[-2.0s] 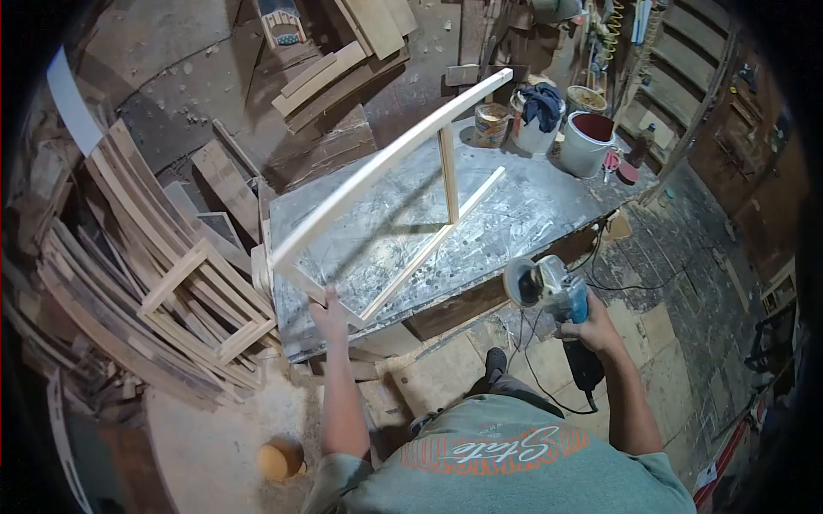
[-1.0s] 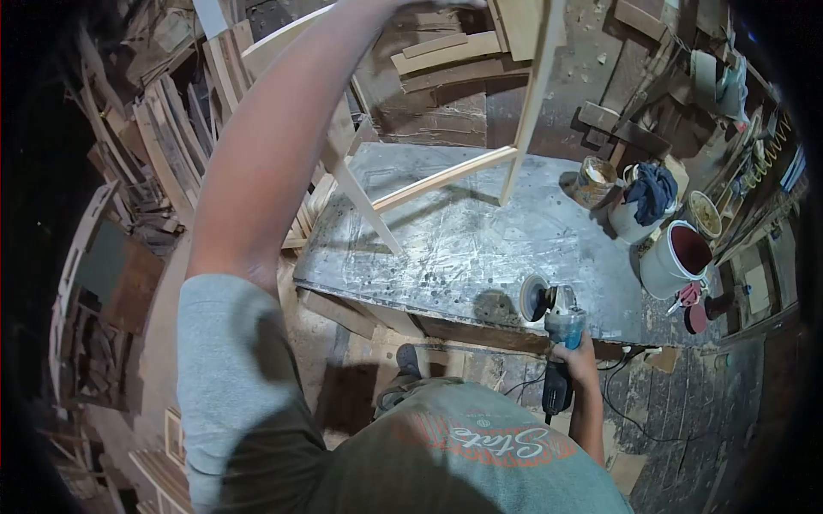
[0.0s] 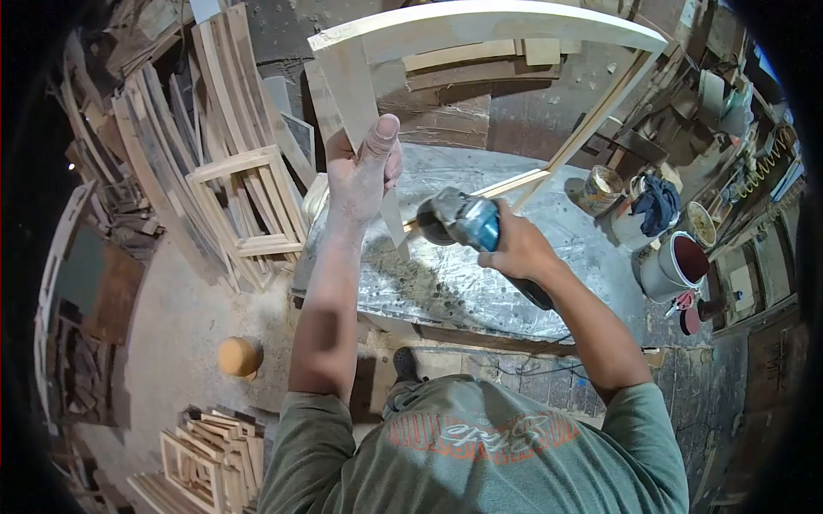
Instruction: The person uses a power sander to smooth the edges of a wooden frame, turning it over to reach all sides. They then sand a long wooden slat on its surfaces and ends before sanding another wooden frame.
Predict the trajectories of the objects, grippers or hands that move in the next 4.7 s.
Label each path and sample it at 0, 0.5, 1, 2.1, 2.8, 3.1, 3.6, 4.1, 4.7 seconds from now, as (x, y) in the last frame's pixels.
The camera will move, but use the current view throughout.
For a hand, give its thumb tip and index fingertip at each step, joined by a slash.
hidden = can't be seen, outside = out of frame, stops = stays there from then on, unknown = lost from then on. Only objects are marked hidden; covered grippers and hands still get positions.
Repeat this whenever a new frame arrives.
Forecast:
light wooden frame with crossbar: (489, 191) (462, 185) (499, 169) (479, 171) (477, 174) (505, 172) (506, 163) (525, 267) (531, 274)
blue and silver power disc sander: (478, 226) (549, 190) (473, 201) (541, 182) (527, 182) (490, 230) (598, 382) (584, 431) (584, 417)
left hand: (383, 116)/(388, 147) (384, 106)/(384, 142) (378, 100)/(383, 132) (373, 92)/(377, 129) (369, 91)/(374, 128) (365, 85)/(371, 118) (609, 143)/(603, 129) (583, 286)/(583, 272) (580, 266)/(582, 255)
right hand: (484, 260)/(495, 205) (547, 216)/(567, 178) (481, 235)/(497, 184) (542, 211)/(557, 180) (526, 211)/(544, 180) (494, 265)/(509, 220) (586, 389)/(602, 381) (574, 435)/(580, 425) (573, 422)/(575, 413)

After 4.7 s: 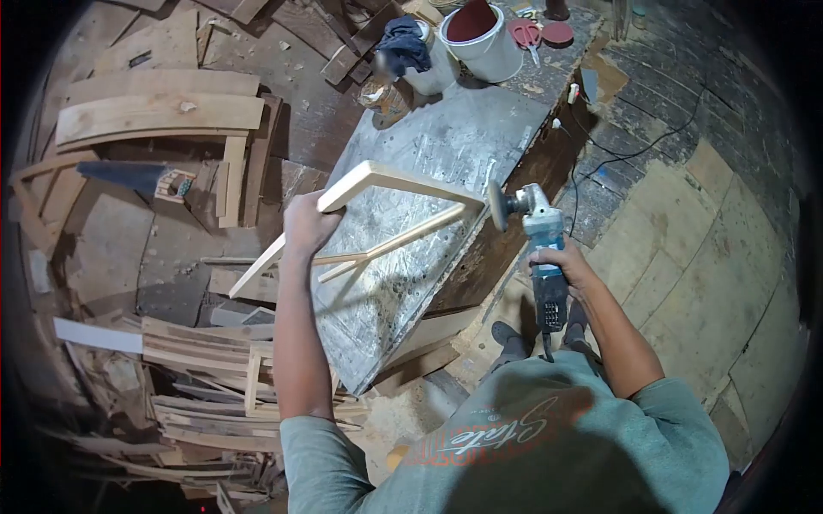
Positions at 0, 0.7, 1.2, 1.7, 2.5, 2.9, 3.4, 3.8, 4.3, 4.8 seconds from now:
light wooden frame with crossbar: (324, 260) (332, 262) (332, 260) (332, 258) (332, 253) (331, 249) stops
blue and silver power disc sander: (544, 236) (512, 223) (484, 195) (475, 187) (480, 189) (484, 192) (515, 216) (517, 219) (473, 178) (521, 219)
left hand: (341, 207)/(338, 199) (354, 207)/(348, 200) (355, 203)/(349, 195) (356, 204)/(349, 197) (353, 199)/(347, 191) (354, 197)/(348, 192) (350, 199)/(347, 192) (354, 197)/(349, 193) (354, 197)/(348, 193) (353, 189)/(348, 182)
right hand: (534, 256)/(536, 244) (504, 247)/(505, 224) (477, 229)/(475, 190) (470, 223)/(468, 182) (474, 220)/(474, 188) (478, 223)/(475, 187) (509, 234)/(510, 218) (510, 238)/(513, 222) (469, 213)/(467, 180) (515, 236)/(517, 226)

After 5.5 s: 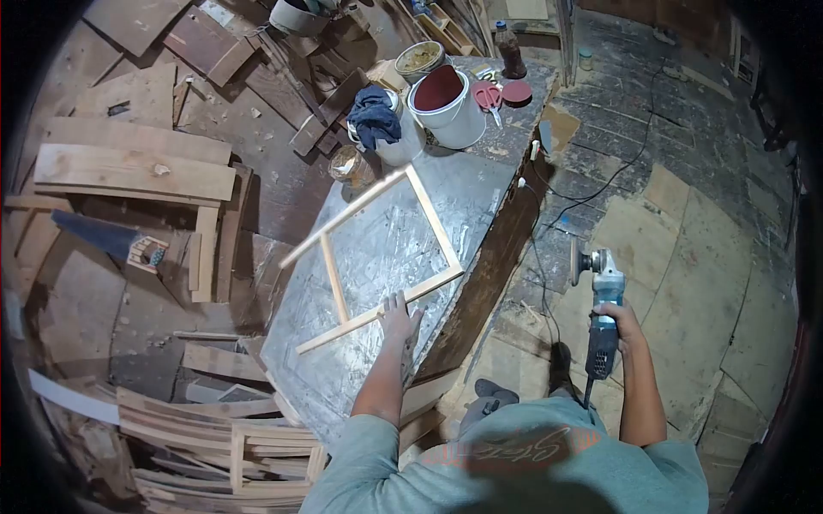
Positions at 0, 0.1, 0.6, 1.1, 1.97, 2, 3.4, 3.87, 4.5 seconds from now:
light wooden frame with crossbar: (333, 278) (332, 279) (318, 289) (310, 345) (311, 344) (311, 344) (309, 339) (306, 340) (270, 365)
blue and silver power disc sander: (607, 296) (610, 297) (578, 278) (507, 266) (448, 233) (448, 233) (447, 229) (477, 252) (560, 285)
left hand: (420, 306)/(399, 292) (417, 302)/(400, 294) (326, 296)/(316, 293) (310, 291)/(298, 289) (308, 296)/(301, 293) (308, 295)/(301, 293) (310, 290)/(301, 287) (309, 287)/(299, 282) (271, 324)/(230, 332)
right hand: (599, 307)/(600, 301) (602, 311)/(603, 304) (573, 295)/(570, 288) (503, 285)/(501, 274) (451, 260)/(445, 235) (451, 260)/(445, 234) (450, 255)/(443, 233) (474, 269)/(474, 263) (553, 283)/(551, 285)

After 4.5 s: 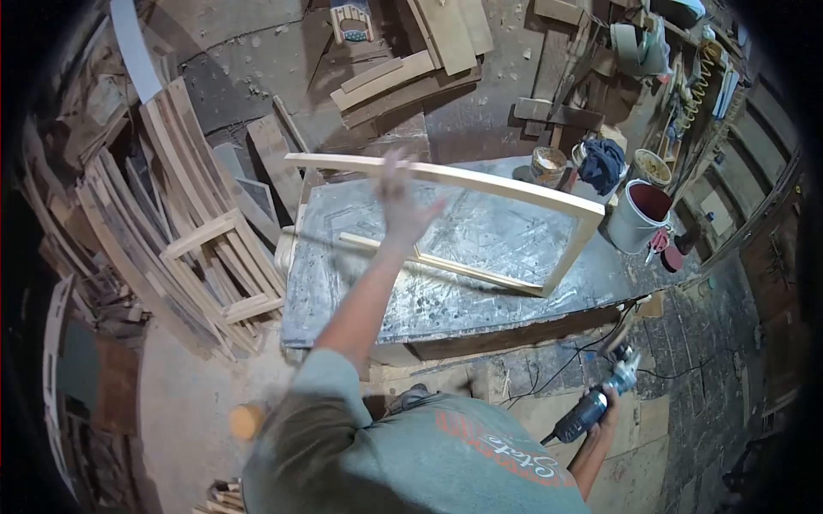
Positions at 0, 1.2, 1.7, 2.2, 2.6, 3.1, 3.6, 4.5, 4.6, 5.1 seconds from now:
light wooden frame with crossbar: (404, 218) (409, 178) (383, 185) (384, 192) (378, 192) stops
blue and silver power disc sander: (607, 391) (582, 330) (454, 294) (448, 279) (446, 276) (408, 299) (410, 303) (426, 294) (445, 282) (483, 256)
left hand: (444, 195)/(413, 158) (448, 176)/(440, 151) (381, 207)/(390, 177) (384, 217)/(396, 184) (383, 214)/(392, 181) stops
right hand: (607, 385)/(601, 385) (574, 331)/(575, 319) (449, 314)/(465, 287) (448, 299)/(467, 265) (445, 297)/(464, 267) (408, 314)/(421, 289) (413, 322)/(424, 292) (429, 311)/(443, 282) (444, 302)/(461, 274) (479, 276)/(497, 253)

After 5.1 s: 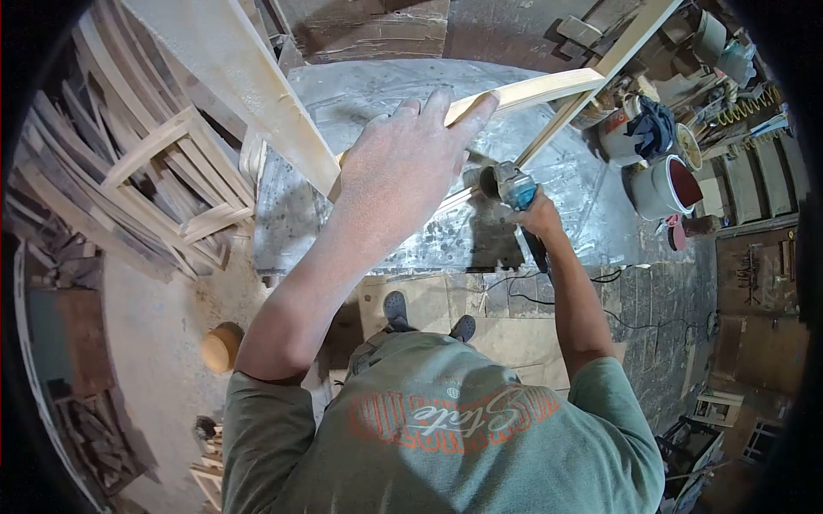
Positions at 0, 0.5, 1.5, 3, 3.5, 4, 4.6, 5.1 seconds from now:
light wooden frame with crossbar: (463, 108) (460, 111) (478, 116) (648, 480) (638, 480) (641, 470) (640, 471) (630, 475)
blue and silver power disc sander: (518, 191) (472, 208) (551, 250) (591, 409) (607, 389) (563, 424) (572, 421) (615, 380)
left hand: (456, 156)/(488, 98) (457, 158)/(488, 103) (460, 161)/(488, 105) outside outside outside stops
right hand: (512, 215)/(534, 191) (470, 236)/(496, 199) (539, 262)/(543, 252) (586, 431)/(618, 383) (593, 415)/(632, 369) (561, 436)/(592, 400) (574, 433)/(598, 402) (607, 407)/(639, 358)

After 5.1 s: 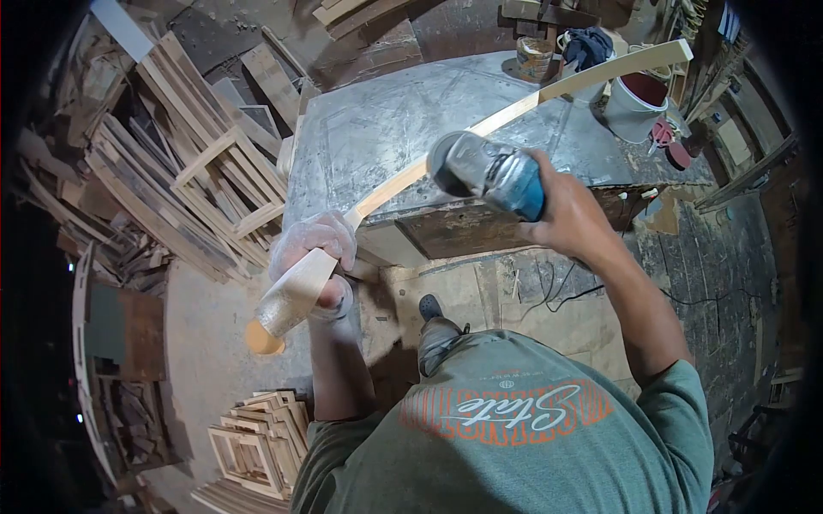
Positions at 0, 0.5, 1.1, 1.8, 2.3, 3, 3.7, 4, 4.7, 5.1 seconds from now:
light wooden frame with crossbar: (431, 163) (438, 154) (480, 140) (481, 134) (478, 142) (374, 61) (314, 111) (308, 115) (305, 102) (307, 102)
blue and silver power disc sander: (508, 182) (509, 181) (552, 172) (575, 154) (511, 193) (580, 248) (560, 228) (558, 219) (571, 253) (592, 268)
left hand: (326, 318)/(334, 241) (335, 327)/(343, 246) (340, 347)/(349, 259) (335, 342)/(343, 258) (313, 313)/(323, 244) (318, 123)/(321, 126) (295, 151)/(314, 158) (285, 118)/(300, 116) (327, 68)/(346, 75) (450, 78)/(435, 75)
right hand: (525, 227)/(528, 154) (523, 229)/(533, 160) (547, 213)/(574, 159) (566, 187)/(592, 146) (524, 237)/(536, 172) (567, 281)/(590, 239) (538, 248)/(562, 227) (535, 243)/(562, 220) (550, 273)/(576, 249) (571, 291)/(591, 266)

